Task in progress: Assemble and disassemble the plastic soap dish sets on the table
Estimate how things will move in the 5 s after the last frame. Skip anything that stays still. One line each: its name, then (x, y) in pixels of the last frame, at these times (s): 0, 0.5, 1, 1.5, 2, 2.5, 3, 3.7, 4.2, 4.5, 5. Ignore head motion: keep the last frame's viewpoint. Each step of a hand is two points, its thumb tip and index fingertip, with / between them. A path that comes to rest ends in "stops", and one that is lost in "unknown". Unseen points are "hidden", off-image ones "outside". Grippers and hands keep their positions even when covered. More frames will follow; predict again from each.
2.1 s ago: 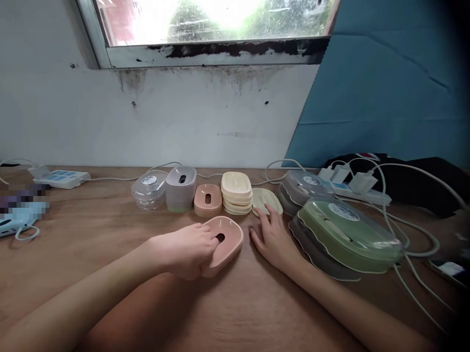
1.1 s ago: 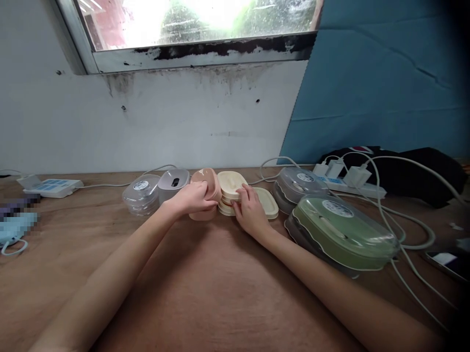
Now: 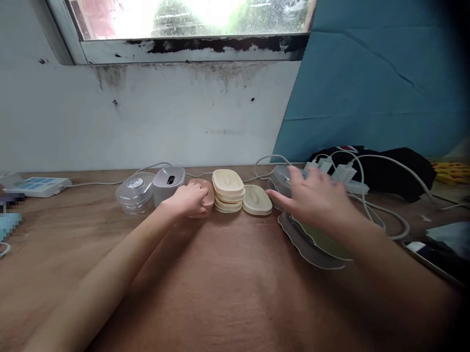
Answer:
pink slotted soap dish insert: (203, 194) (196, 209) stops
green slotted soap dish insert: (327, 243) (247, 253) (224, 244) (221, 245) (228, 248) (226, 246) (197, 178) (202, 190) (195, 189) stops
clear lid with sticker: (289, 222) (247, 232) (214, 201) (137, 185) (130, 185) stops
cream soap dish base: hidden hidden (224, 243) (223, 243) (225, 245) (223, 246) (220, 252) stops
left hand: (205, 210)/(202, 204) (239, 270)/(247, 210) (200, 225)/(209, 181) (149, 191)/(129, 176) (213, 273)/(235, 214) (221, 269)/(231, 220) (206, 190)/(191, 173) (204, 183)/(193, 171) (178, 188)/(178, 177) (174, 196)/(178, 180) (173, 200)/(178, 182)
right hand: (262, 189)/(287, 173) (243, 260)/(243, 212) (240, 257)/(248, 209) (236, 264)/(228, 225) (237, 268)/(232, 224) (237, 272)/(235, 213) (234, 277)/(227, 223) (232, 256)/(226, 222) (203, 206)/(197, 196) stops

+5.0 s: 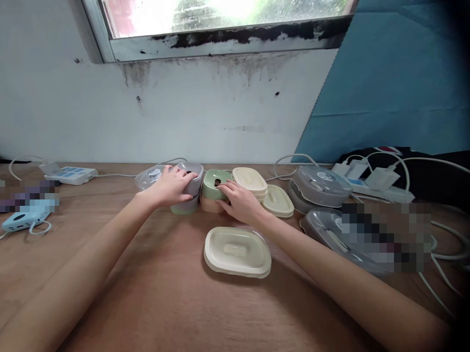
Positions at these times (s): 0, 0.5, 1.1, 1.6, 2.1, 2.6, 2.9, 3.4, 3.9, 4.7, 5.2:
pink slotted soap dish insert: (211, 205) (211, 205) (211, 205) (211, 205) (215, 192) (210, 196) (208, 200) (208, 203) (213, 200) stops
green slotted soap dish insert: (216, 184) (215, 184) (220, 181) (220, 184) (218, 159) (215, 162) (214, 161) (217, 166) (220, 180) (221, 183) (216, 181)
cream soap dish base: (237, 251) (237, 251) (237, 251) (237, 251) (237, 251) (237, 251) (237, 251) (237, 251) (237, 251) (249, 242) (280, 174)
left hand: (191, 194)/(197, 178) (190, 201)/(196, 180) (219, 198)/(225, 190) (217, 205)/(224, 189) (217, 175)/(222, 161) (213, 178)/(218, 163) (212, 177)/(218, 164) (215, 183)/(221, 167) (220, 196)/(221, 188) (223, 203)/(224, 189) (250, 206)/(251, 191)
right hand: (219, 200)/(215, 191) (217, 201)/(215, 194) (232, 213)/(231, 210) (234, 215)/(231, 211) (222, 204)/(220, 199) (216, 209)/(211, 199) (219, 206)/(210, 198) (221, 207)/(208, 198) (237, 218)/(230, 204) (261, 267)/(249, 222) (269, 177)/(294, 170)

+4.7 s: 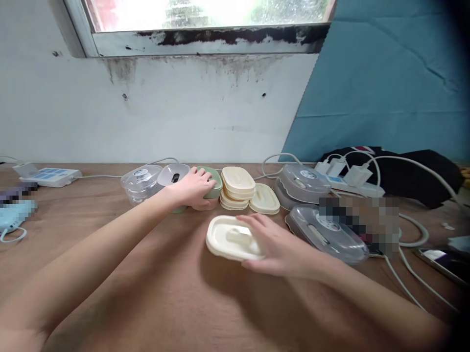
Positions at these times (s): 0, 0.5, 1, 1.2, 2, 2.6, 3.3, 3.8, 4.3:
cream soap dish base: (235, 240) (266, 173) (261, 184) (261, 190) (267, 195) stops
clear lid with sticker: (304, 177) (304, 177) (304, 177) (304, 177) (300, 175) (230, 248) (143, 172) (139, 173) (139, 173)
gray slotted soap dish insert: (303, 188) (303, 188) (303, 188) (303, 188) (299, 184) (231, 260) (225, 256) (225, 257) (231, 247)
cream soap dish base: hidden hidden hidden hidden hidden (212, 257) (213, 251) (217, 253) (226, 270)
left hand: (211, 202)/(213, 188) (238, 205)/(239, 189) (233, 196)/(240, 190) (233, 196)/(235, 190) (219, 241)/(229, 224) (218, 289)/(228, 223) (149, 177)/(138, 165) (193, 209)/(190, 167) (214, 270)/(226, 215)
right hand: (247, 264)/(236, 220) (256, 176)/(278, 169) (253, 184)/(273, 184) (254, 191)/(265, 187) (294, 179)/(315, 167) (249, 284)/(239, 218) (249, 283)/(238, 222) (249, 291)/(231, 230) (250, 277)/(254, 210)

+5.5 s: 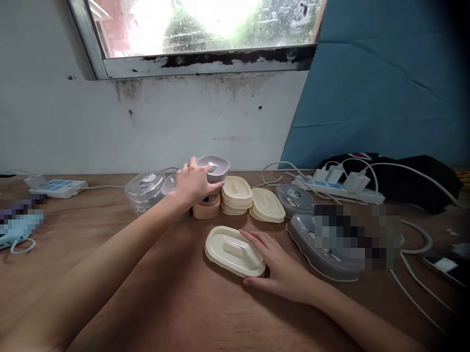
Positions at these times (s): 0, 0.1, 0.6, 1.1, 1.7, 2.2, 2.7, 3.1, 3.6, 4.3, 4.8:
gray slotted soap dish insert: (213, 167) (211, 165) (214, 182) (214, 186) (212, 187) (208, 187) stops
cream soap dish base: (235, 252) (235, 251) (237, 251) (251, 229) (264, 196) (268, 199) stops
clear lid with sticker: (295, 196) (295, 196) (295, 196) (295, 196) (295, 196) (297, 184) (300, 170) (242, 265) (222, 229) (149, 183) (138, 182)
gray slotted soap dish insert: (295, 203) (295, 203) (295, 203) (295, 203) hidden hidden (299, 184) (240, 278) (230, 266) (228, 265) (227, 263)
cream soap dish base: hidden hidden hidden hidden hidden hidden hidden (232, 268) (227, 265) stops
left hand: (223, 183)/(212, 168) (224, 179)/(208, 169) (222, 196)/(211, 181) (220, 202)/(210, 191) (218, 211)/(209, 193) (237, 246)/(234, 206) (235, 242)/(232, 204) (221, 295)/(246, 230) (209, 251)/(219, 211) (160, 189)/(140, 174) (210, 272)/(226, 222)
right hand: (246, 281)/(239, 232) (246, 281)/(239, 234) (246, 281)/(237, 236) (256, 249)/(258, 213) (254, 206)/(273, 205) unknown

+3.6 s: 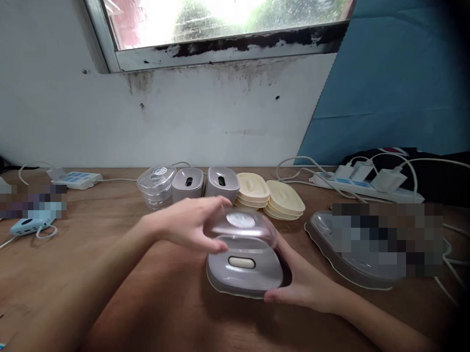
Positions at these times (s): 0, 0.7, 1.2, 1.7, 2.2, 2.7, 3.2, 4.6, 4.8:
clear lid with sticker: (239, 226) (160, 177) (151, 175) stops
gray slotted soap dish insert: (245, 265) (242, 263) (242, 262) (237, 209) (187, 163) (193, 170) (191, 173) (186, 175) (186, 175)
cream soap dish base: (242, 263) (240, 261) (238, 261) (240, 270) (238, 268) (239, 266) (293, 193) (283, 190) (283, 190)
clear lid with sticker: (352, 242) (352, 242) (352, 242) (352, 242) (352, 242) (352, 242) (352, 242) (351, 241) (332, 240)
gray slotted soap dish insert: (350, 254) (350, 254) (350, 254) (350, 254) (350, 254) (350, 254) (350, 254) (350, 253) (332, 253)
left hand: (224, 248)/(233, 207) (170, 183)/(151, 167) (225, 270)/(241, 219) (227, 238)/(240, 189) (203, 172)/(183, 166) (205, 186)/(186, 174) (198, 187)/(190, 181) (220, 196)/(221, 186) (232, 199)/(233, 188)
right hand: (263, 296)/(262, 218) (260, 294)/(253, 225) (263, 301)/(241, 264) (262, 285)/(270, 214) (257, 310)/(234, 254) (259, 305)/(238, 254) (289, 207)/(302, 181) (308, 206)/(321, 198) (330, 254)/(333, 232)

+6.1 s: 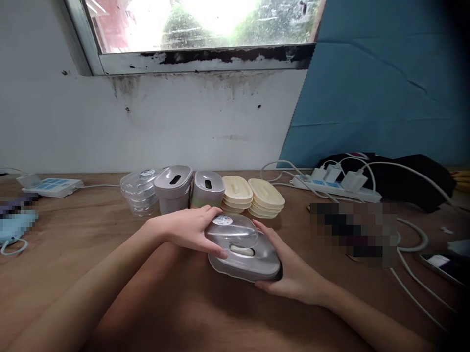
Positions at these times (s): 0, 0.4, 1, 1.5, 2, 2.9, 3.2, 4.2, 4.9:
clear lid with sticker: (233, 231) (213, 227) (194, 234) (190, 244) stops
gray slotted soap dish insert: (245, 254) (247, 249) (250, 248) (255, 239) (254, 238) (253, 237) (254, 238) (204, 178) (203, 180)
cream soap dish base: (242, 252) (243, 289) stops
left hand: (226, 256)/(224, 214) (223, 242)/(216, 222) (213, 245)/(192, 237) (193, 224)/(185, 207) (176, 192)/(181, 182) (177, 194)/(183, 183) (175, 195)/(184, 184) (175, 192)/(179, 182) (176, 194)/(178, 185)
right hand: (259, 281)/(252, 221) (260, 278)/(245, 252) (263, 276)/(250, 235) (265, 264)/(255, 229) (263, 263)/(253, 231) (262, 262)/(252, 228) (262, 261)/(252, 228) (195, 185)/(213, 179) (196, 197)/(206, 177)

